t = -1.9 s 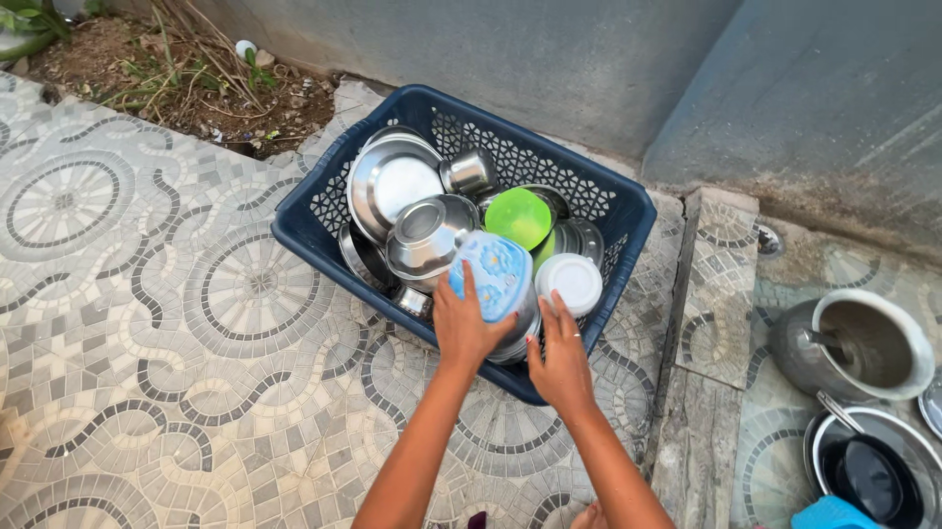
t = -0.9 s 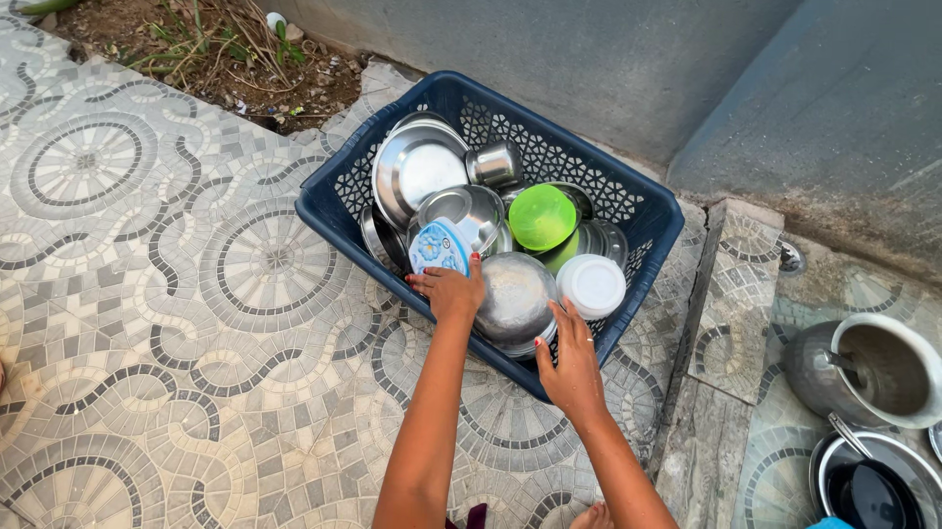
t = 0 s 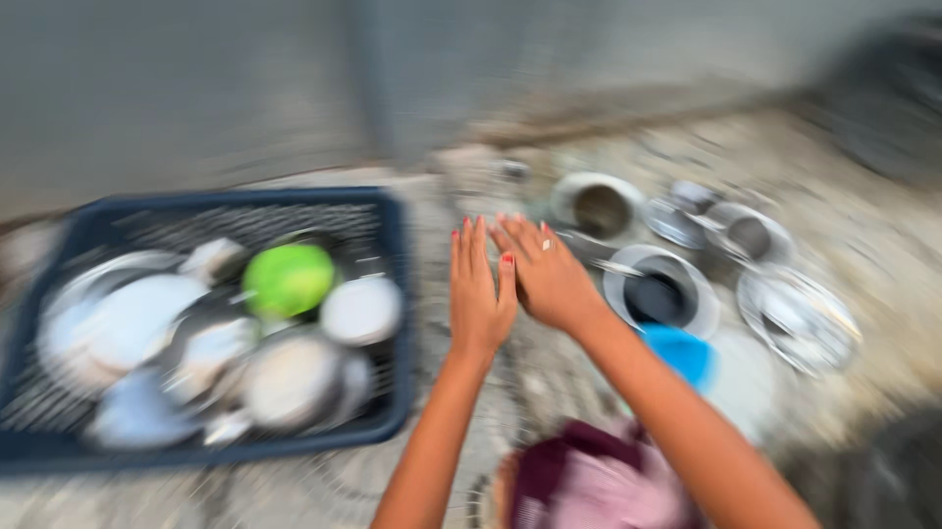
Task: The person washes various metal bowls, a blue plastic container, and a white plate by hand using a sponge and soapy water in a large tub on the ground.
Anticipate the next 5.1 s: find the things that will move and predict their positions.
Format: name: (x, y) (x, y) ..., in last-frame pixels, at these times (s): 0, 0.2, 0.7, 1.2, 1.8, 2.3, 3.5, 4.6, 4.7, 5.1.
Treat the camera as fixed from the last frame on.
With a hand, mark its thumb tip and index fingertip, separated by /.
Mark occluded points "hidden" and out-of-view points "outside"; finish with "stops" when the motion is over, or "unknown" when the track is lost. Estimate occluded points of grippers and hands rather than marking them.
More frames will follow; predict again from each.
blue plastic container: (679, 357) (679, 357) (685, 354) (648, 367) (762, 356) (773, 361) (774, 340) (821, 344) (820, 332) (755, 343)
left hand: (508, 256)/(481, 219) (681, 273)/(685, 230) (693, 358)/(696, 338) (634, 347)/(627, 342) (744, 332)/(736, 325) (769, 339)/(744, 326) (768, 336)/(738, 321) (696, 320)/(692, 306) (696, 322)/(694, 309) (690, 325)/(690, 314)
right hand: (511, 272)/(496, 226) (680, 278)/(691, 237) (875, 423)/(909, 414) (900, 448)/(879, 443) (929, 447)/(919, 439) (820, 344)/(803, 336) (933, 501)/(919, 493) (808, 387)/(802, 378) (809, 384)/(803, 376) (771, 369)/(768, 356)

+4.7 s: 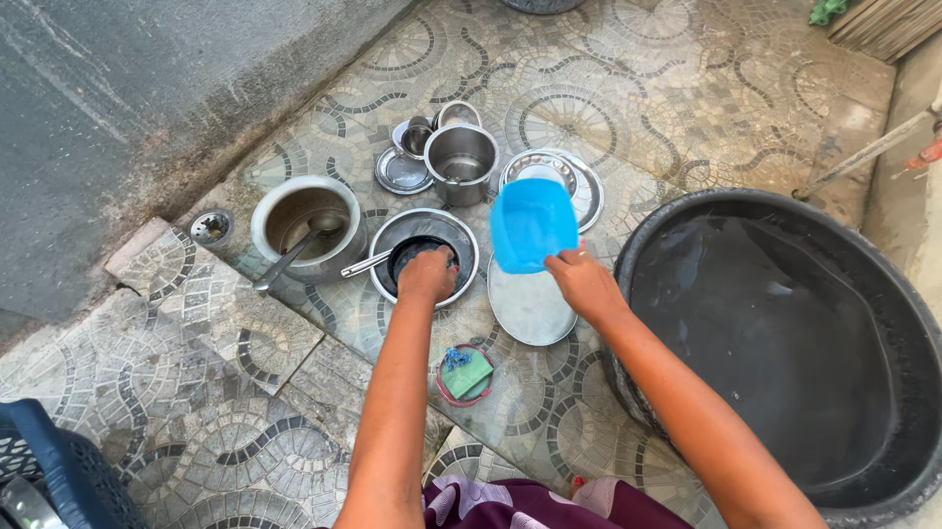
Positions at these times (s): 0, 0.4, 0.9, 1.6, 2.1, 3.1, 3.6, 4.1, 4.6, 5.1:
blue plastic container: (533, 225) (506, 258) (525, 225) (688, 266) (668, 280) (676, 277) (693, 283) (695, 292) (693, 293) (675, 295)
left hand: (454, 271)/(448, 257) (452, 276)/(449, 263) (455, 278)/(447, 270) (455, 280)/(452, 269) (506, 272)/(508, 260) (695, 336)/(667, 276) (686, 335)/(650, 278) (682, 332)/(652, 280) (700, 326)/(664, 277) (711, 302)/(668, 240)
right hand: (557, 271)/(550, 266) (533, 269)/(529, 255) (562, 242)/(556, 235) (696, 283)/(686, 301) (641, 321)/(653, 305) (634, 307)/(642, 293) (641, 306)/(653, 287) (641, 310)/(652, 293) (654, 300)/(667, 294) (708, 295)/(697, 297)

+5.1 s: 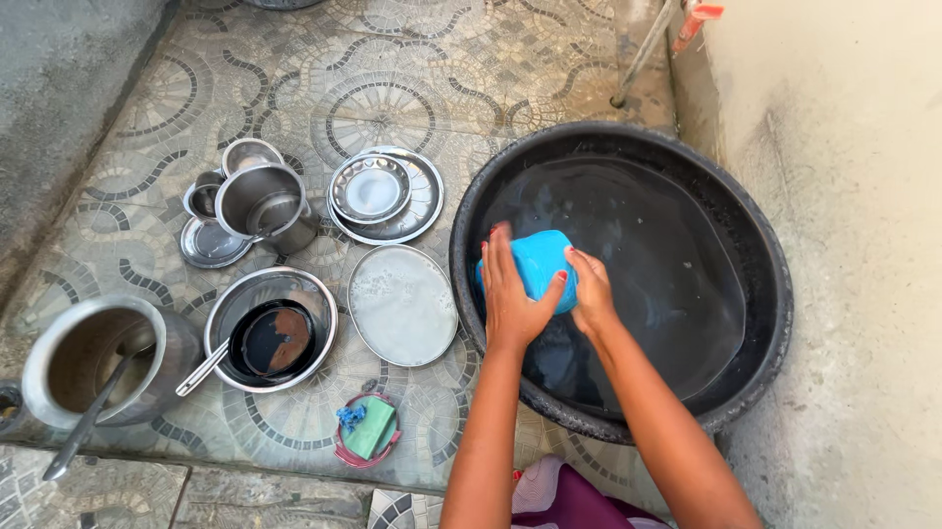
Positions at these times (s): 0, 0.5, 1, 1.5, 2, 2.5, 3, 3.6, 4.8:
blue plastic container: (536, 270) (531, 265) (536, 253) (562, 262) (573, 260) (562, 264) (571, 275) (569, 269) (603, 219)
left hand: (563, 273)/(502, 224) (527, 291)/(499, 266) (515, 285)/(494, 248) (518, 283)/(511, 248) (546, 276)/(518, 254) (529, 292)/(507, 248) (533, 298)/(519, 248) (528, 294)/(518, 247) (535, 265)/(523, 246)
right hand: (570, 252)/(561, 257) (528, 289)/(531, 284) (517, 323)/(520, 315) (545, 308)/(533, 283) (548, 312)/(544, 304) (546, 277)/(577, 240) (540, 294)/(551, 255) (538, 301)/(545, 295) (654, 232)/(631, 216)

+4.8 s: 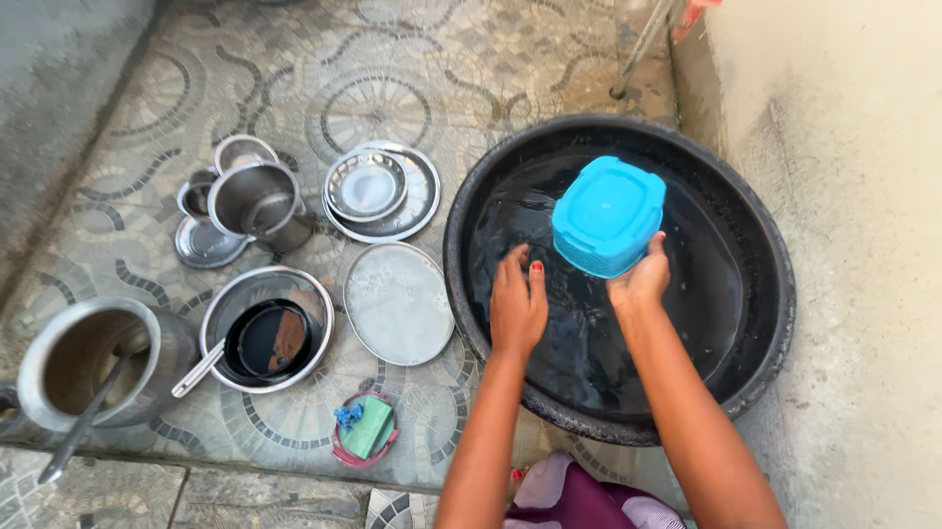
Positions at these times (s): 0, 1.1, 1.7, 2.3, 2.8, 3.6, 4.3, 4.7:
blue plastic container: (608, 217) (182, 380) (200, 391) (231, 425) (227, 434) (231, 419) (179, 414) (148, 426)
left hand: (537, 266)/(524, 246) (141, 402)/(182, 379) (126, 411)/(198, 354) (93, 470)/(182, 419) (175, 399)/(202, 365) (213, 430)/(213, 404) (170, 401)/(204, 379) (101, 438)/(153, 396)
right hand: (660, 231)/(637, 215) (228, 450)/(160, 400) (255, 428)/(166, 416) (211, 441)/(197, 327) (230, 489)/(168, 376) (238, 456)/(208, 323) (242, 453)/(180, 370) (180, 511)/(91, 446)

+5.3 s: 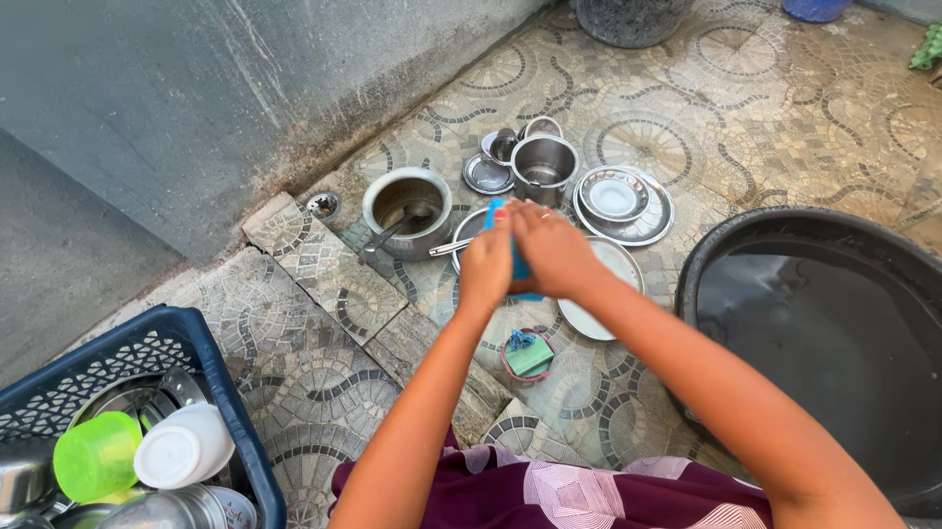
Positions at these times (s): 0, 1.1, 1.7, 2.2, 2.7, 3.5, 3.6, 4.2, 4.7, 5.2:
blue plastic container: (512, 250) (525, 237) (506, 214) (492, 210) (493, 212) (490, 218) (497, 222) (501, 229) (497, 234) (505, 237)
left hand: (500, 215)/(514, 231) (521, 224)/(480, 206) (488, 213)/(467, 209) (483, 209)/(450, 215) (488, 211)/(446, 218) (467, 210)/(460, 221) (464, 209)/(469, 235) (473, 224)/(458, 180) (469, 227)/(458, 195) (467, 234)/(463, 208)
right hand: (513, 281)/(512, 204) (545, 220)/(533, 201) (547, 192)/(538, 185) (517, 235)/(538, 163) (517, 253)/(538, 167) (519, 246)/(534, 176) (515, 245)/(535, 171) (532, 219)/(545, 194) (524, 226)/(546, 195) (531, 227)/(552, 191)

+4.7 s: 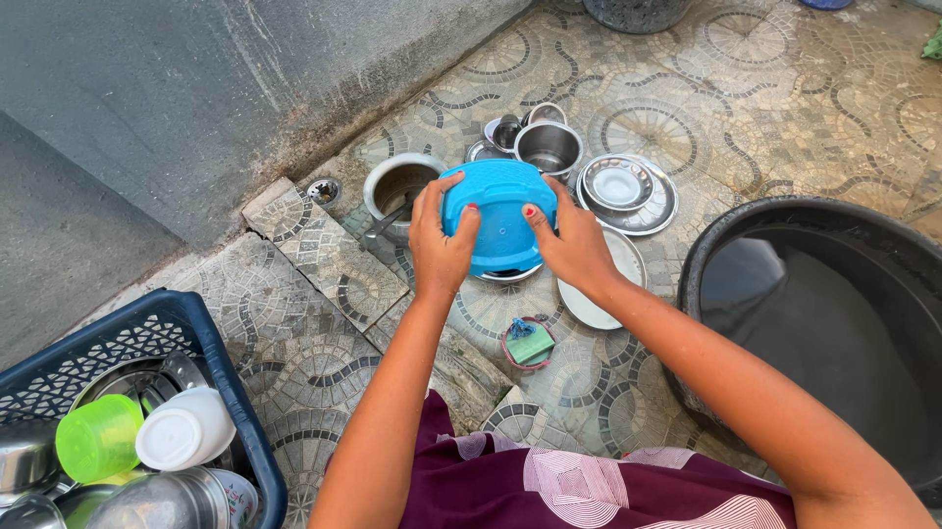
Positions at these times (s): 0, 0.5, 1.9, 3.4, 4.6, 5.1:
blue plastic container: (499, 216) (507, 220) (527, 211) (774, 306) (749, 320) (738, 319)
left hand: (471, 209)/(460, 176) (469, 216)/(465, 190) (513, 220)/(489, 179) (793, 315)/(756, 262) (706, 321)/(729, 279) (705, 320)/(736, 289)
right hand: (526, 209)/(549, 178) (534, 209)/(555, 173) (525, 223)/(595, 151) (827, 317)/(805, 327) (709, 363)/(724, 343) (721, 367)/(733, 342)

